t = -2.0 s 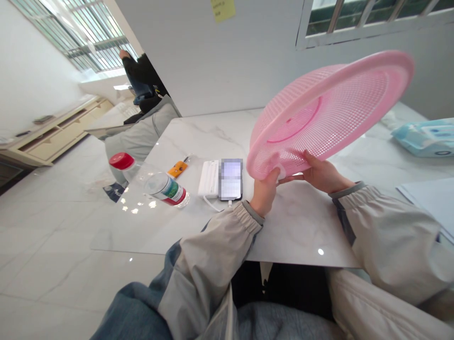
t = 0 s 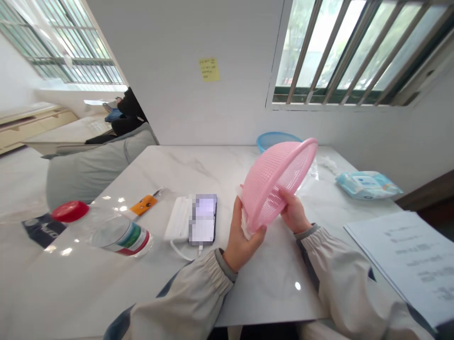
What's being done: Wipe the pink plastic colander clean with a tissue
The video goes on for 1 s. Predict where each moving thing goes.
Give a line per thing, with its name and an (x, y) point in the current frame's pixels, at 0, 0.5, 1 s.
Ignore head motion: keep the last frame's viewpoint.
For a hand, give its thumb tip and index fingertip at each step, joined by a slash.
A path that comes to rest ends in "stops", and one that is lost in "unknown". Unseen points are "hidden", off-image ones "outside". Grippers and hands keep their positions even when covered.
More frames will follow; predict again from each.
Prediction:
pink plastic colander: (277, 182) (254, 196) (260, 179)
white tissue: (245, 222) (221, 188) hidden
left hand: (265, 225)/(243, 192) (231, 213)/(222, 186) (261, 224)/(272, 203)

